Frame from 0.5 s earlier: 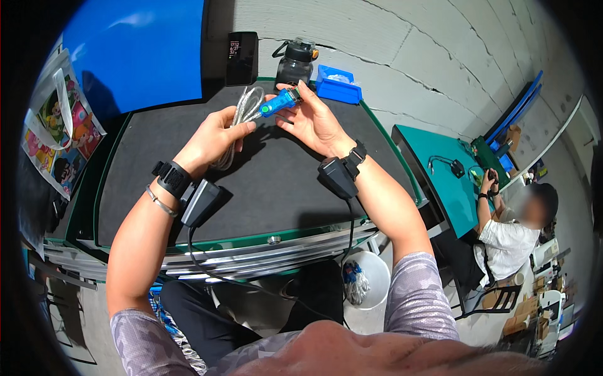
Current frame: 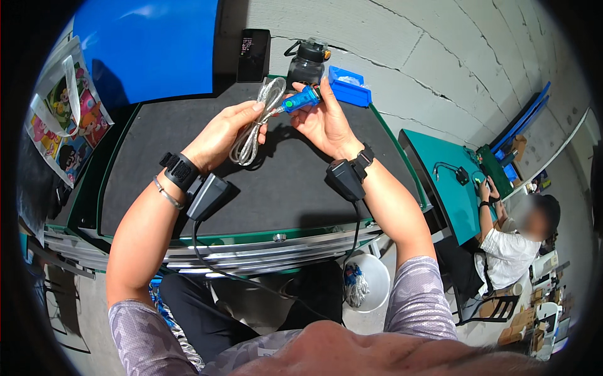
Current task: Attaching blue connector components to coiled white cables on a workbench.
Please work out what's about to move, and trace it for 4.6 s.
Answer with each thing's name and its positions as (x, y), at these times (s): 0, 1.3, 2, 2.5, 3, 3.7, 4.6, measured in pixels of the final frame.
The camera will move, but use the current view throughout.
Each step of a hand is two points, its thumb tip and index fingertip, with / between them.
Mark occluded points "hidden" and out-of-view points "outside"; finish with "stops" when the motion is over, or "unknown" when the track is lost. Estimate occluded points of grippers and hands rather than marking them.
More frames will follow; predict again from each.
coiled white cable with blue connector: (261, 118) (270, 122) (277, 109) (283, 108) (280, 111) (280, 111) (287, 113)
left hand: (262, 103)/(273, 117) (271, 138)/(276, 132) (277, 143)/(268, 136) (278, 131)/(272, 135) (277, 147)/(264, 139) (276, 144)/(268, 125) (279, 141)/(283, 139)
right hand: (325, 80)/(293, 86) (292, 103)/(285, 106) (302, 94)/(286, 94) (312, 90)/(293, 92) (306, 93)/(288, 97) (307, 92)/(293, 89) (306, 92)/(293, 95)

